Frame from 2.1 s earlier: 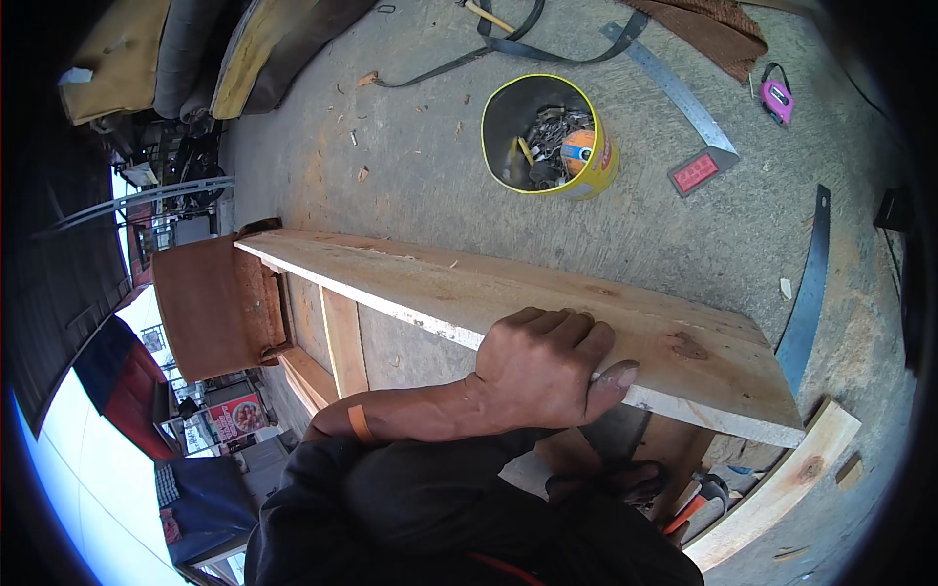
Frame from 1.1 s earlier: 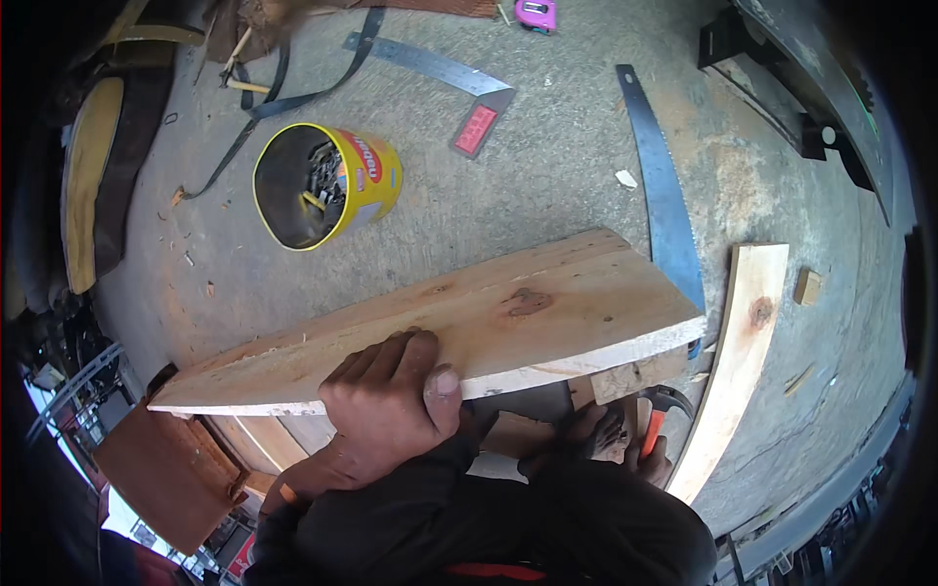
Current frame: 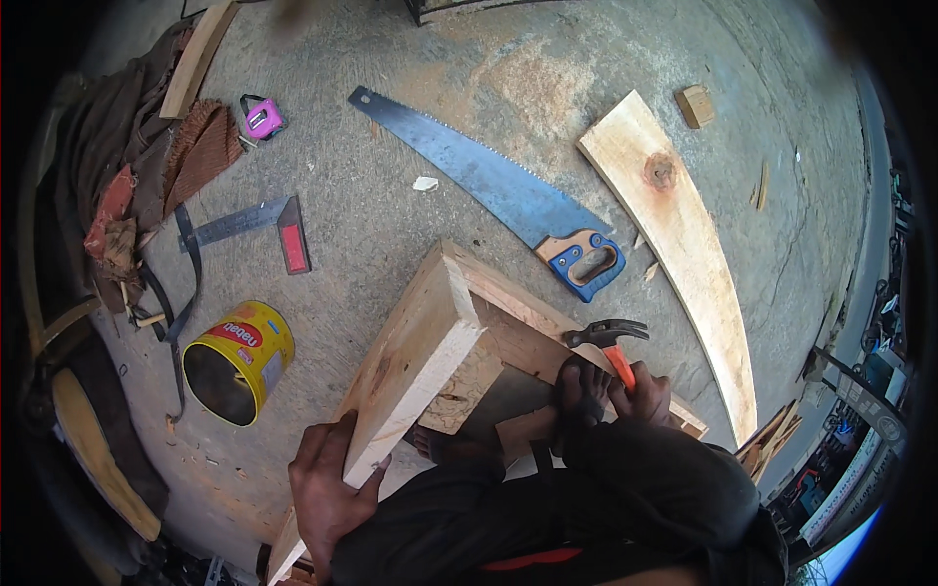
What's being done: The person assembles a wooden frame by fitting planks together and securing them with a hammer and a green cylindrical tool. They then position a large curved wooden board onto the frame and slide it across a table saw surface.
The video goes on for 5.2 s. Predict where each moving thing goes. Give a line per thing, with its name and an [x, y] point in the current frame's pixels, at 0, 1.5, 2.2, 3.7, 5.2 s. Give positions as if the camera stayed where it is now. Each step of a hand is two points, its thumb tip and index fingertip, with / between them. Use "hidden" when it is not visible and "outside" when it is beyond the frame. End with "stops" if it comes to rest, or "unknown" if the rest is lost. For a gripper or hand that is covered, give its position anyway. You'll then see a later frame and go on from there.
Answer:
claw hammer with orange handle: [619, 363] [619, 336] [620, 333] [628, 292] [626, 324]
curved tapered wooden board: [701, 271] [701, 271] [701, 271] [701, 271] [632, 368]
left hand: [379, 462]/[352, 418] [388, 427]/[350, 405] [268, 469]/[183, 385] [412, 291]/[417, 256] [551, 318]/[528, 278]
right hand: [615, 385]/[626, 383] [629, 349]/[638, 349] [621, 357]/[631, 349] [638, 323]/[638, 322] [656, 411]/[667, 375]

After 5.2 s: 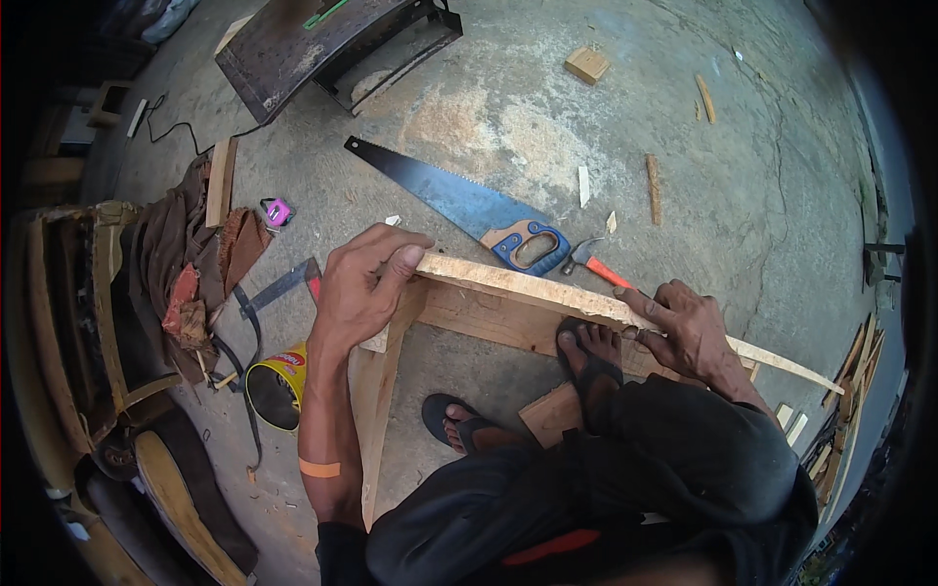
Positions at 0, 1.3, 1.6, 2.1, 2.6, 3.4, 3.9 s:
curved tapered wooden board: [623, 314] [642, 337] [628, 332] [626, 333] [622, 331] [624, 333] [715, 365]
left hand: [422, 249]/[423, 238] [422, 254]/[413, 263] [363, 208]/[408, 253] [359, 215]/[420, 261] [360, 210]/[417, 263] [359, 209]/[420, 264] [368, 184]/[387, 227]
right hand: [644, 339]/[627, 294] [720, 387]/[708, 350] [715, 382]/[702, 345] [671, 376]/[664, 323] [651, 365]/[644, 325] [639, 372]/[636, 334] [626, 365]/[616, 330]

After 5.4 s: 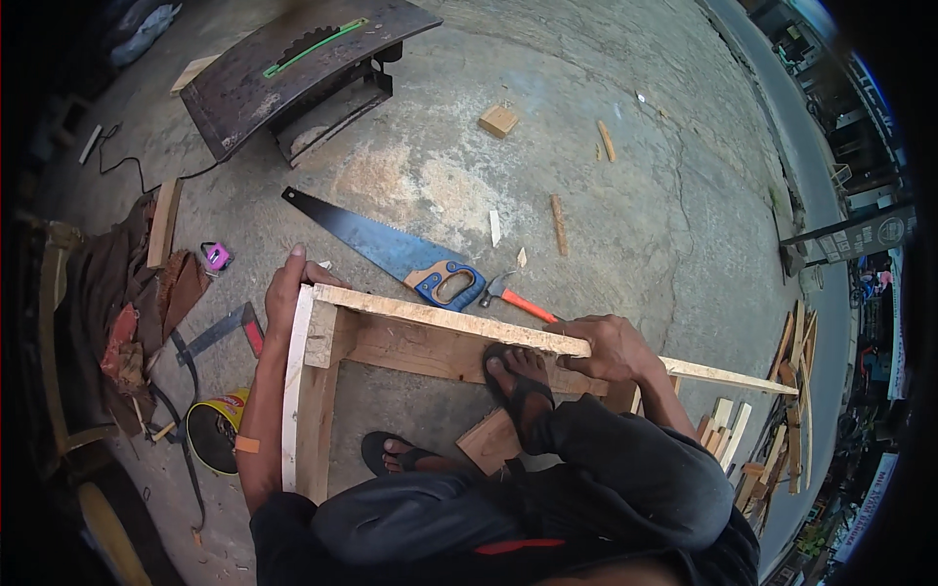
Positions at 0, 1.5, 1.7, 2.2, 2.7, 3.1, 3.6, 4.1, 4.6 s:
curved tapered wooden board: [564, 346] [613, 339] [612, 344] [614, 343] [620, 342] [618, 334] [627, 338] [622, 336] [619, 339]
left hand: [298, 248]/[321, 286] [322, 263]/[318, 254] [324, 267]/[323, 258] [319, 265]/[316, 258] [315, 260]/[313, 251] [323, 246]/[322, 238] [313, 255]/[309, 264] stops
right hand: [565, 363]/[552, 332] [472, 533]/[442, 522] [422, 475]/[403, 456] [417, 470]/[404, 454] [465, 496]/[458, 481] [496, 505]/[493, 489] [547, 388]/[546, 359] [523, 409]/[524, 378] [531, 384]/[526, 369]

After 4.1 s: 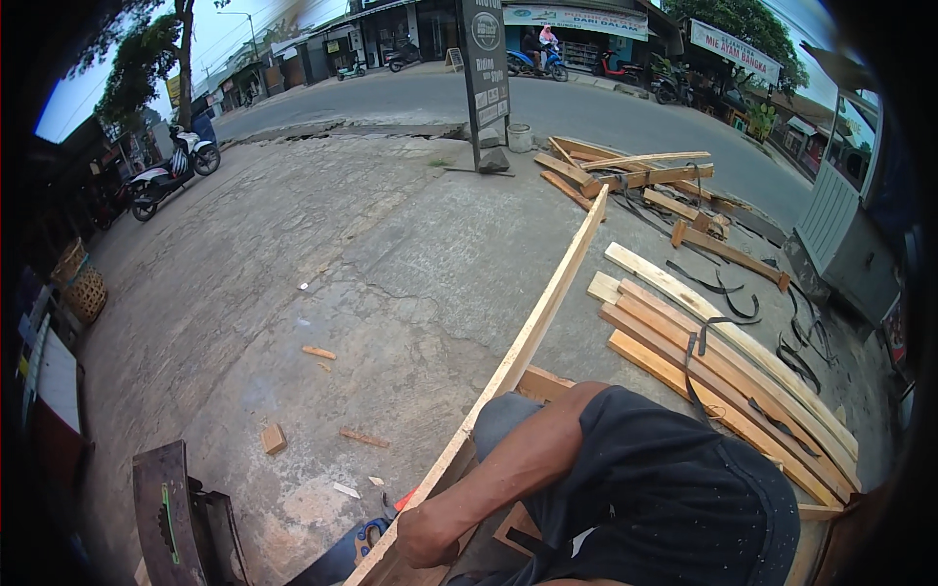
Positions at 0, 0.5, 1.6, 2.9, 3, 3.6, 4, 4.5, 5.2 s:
right hand: [458, 555]/[438, 543] [437, 546]/[427, 542] [455, 557]/[437, 549] [454, 561]/[433, 552] [455, 562]/[433, 552] [458, 562]/[434, 553] [445, 552]/[437, 551] [446, 555]/[439, 553] [452, 566]/[442, 561]

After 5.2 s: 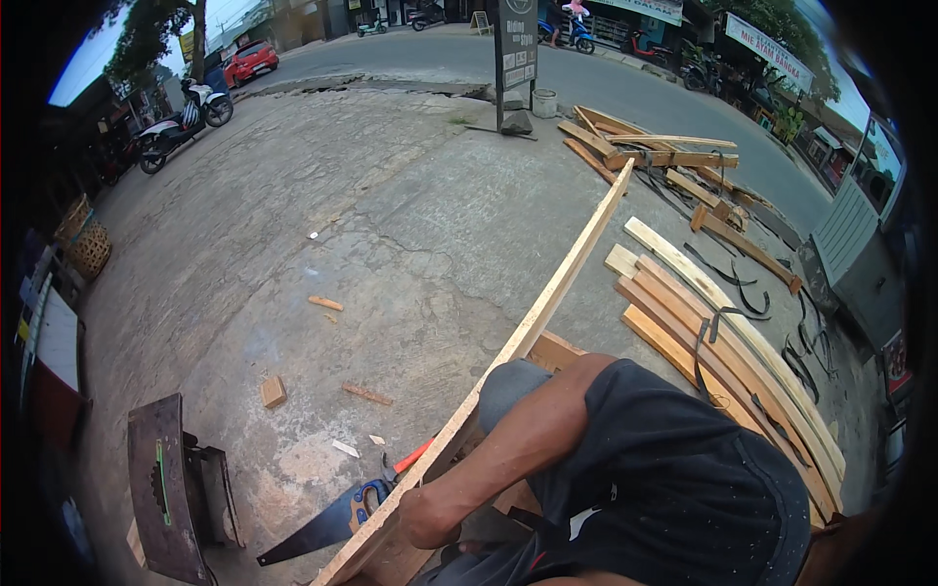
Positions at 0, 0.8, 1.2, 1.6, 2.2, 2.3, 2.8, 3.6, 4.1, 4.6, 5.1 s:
claw hammer with orange handle: [412, 459] [412, 459] [412, 459] [412, 459] [412, 459] [412, 459] [412, 459] [418, 440] [359, 438] [383, 497] [366, 487]
curved tapered wooden board: [487, 382] [483, 387] [456, 444] [394, 409] [408, 367] stops
left hand: outside outside [350, 568]/[325, 564] [308, 478]/[278, 474] outside outside [232, 582]/[236, 580] outside outside outside [231, 577]/outside
right hand: [450, 537]/[440, 531] [445, 528]/[440, 524] [436, 452]/[380, 435] [459, 356]/[430, 346] [465, 411]/[458, 399] [488, 427]/[483, 418] [486, 480]/[478, 471] [424, 439]/[418, 433] [382, 442]/[376, 435] [406, 500]/[399, 495] [392, 497]/[382, 491]

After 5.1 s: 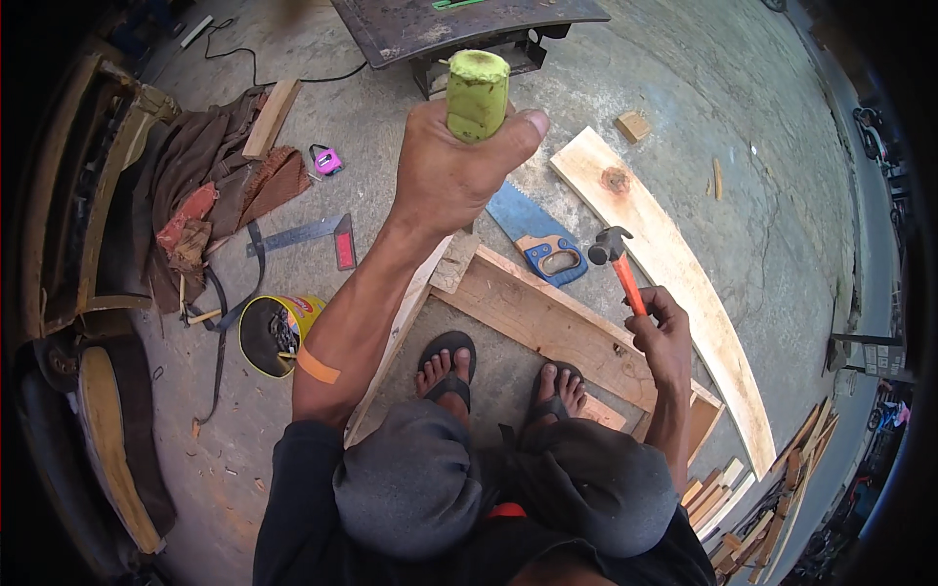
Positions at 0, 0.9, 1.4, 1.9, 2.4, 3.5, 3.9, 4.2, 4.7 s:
claw hammer with orange handle: [627, 281] [720, 133] hidden [803, 173] [862, 284] [734, 236] [733, 236] [725, 230] [751, 164]
chisel with green handle: [475, 125] [489, 147] [490, 159] [501, 117] [527, 133] [541, 90] [545, 107] [548, 130] [547, 173]
left hand: [542, 121]/[515, 149] [553, 148]/[533, 170] [535, 163]/[516, 185] [539, 126]/[515, 148] [580, 147]/[557, 168] [526, 93]/[509, 77] [526, 124]/[501, 96] [538, 158]/[521, 131] [559, 188]/[538, 162]
right hand: [632, 320]/[631, 304] [800, 220]/[755, 186] [845, 169]/[786, 151] [794, 221]/[760, 207] [894, 253]/[843, 230] [728, 263]/[699, 268] [726, 263]/[698, 268] [719, 261]/[690, 265] [798, 237]/[769, 253]

